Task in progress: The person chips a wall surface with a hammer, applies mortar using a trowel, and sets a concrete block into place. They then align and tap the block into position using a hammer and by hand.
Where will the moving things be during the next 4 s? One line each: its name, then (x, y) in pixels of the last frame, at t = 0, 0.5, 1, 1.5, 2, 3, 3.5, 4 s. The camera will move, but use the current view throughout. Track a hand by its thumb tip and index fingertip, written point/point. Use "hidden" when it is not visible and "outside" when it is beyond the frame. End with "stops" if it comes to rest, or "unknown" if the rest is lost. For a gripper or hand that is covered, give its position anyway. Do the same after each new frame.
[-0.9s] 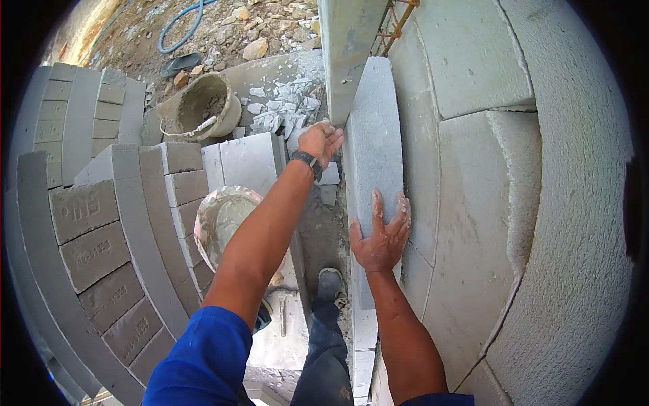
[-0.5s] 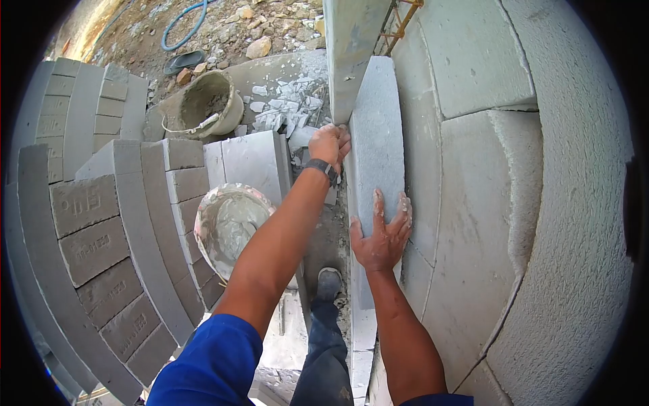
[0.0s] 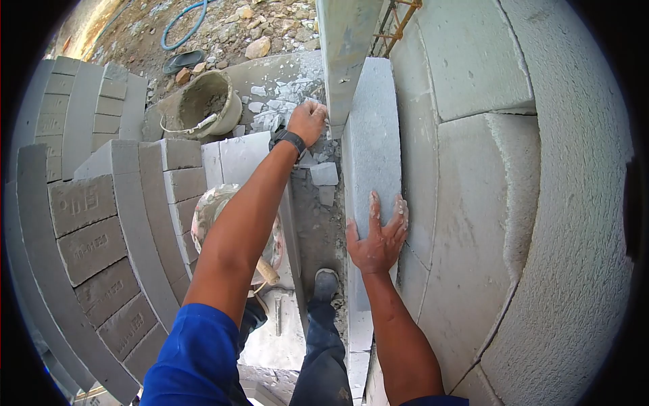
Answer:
light grey concrete block: (372, 174) (372, 174) (371, 174) (374, 172) (373, 174) (371, 177) (359, 166) (363, 158)
left hand: (323, 108)/(324, 114) (332, 92)/(337, 98) (324, 117)/(325, 101) (341, 126)/(312, 86) (333, 132)/(307, 112) (337, 133)/(344, 131) (338, 111)/(341, 109) (345, 95)/(350, 104)

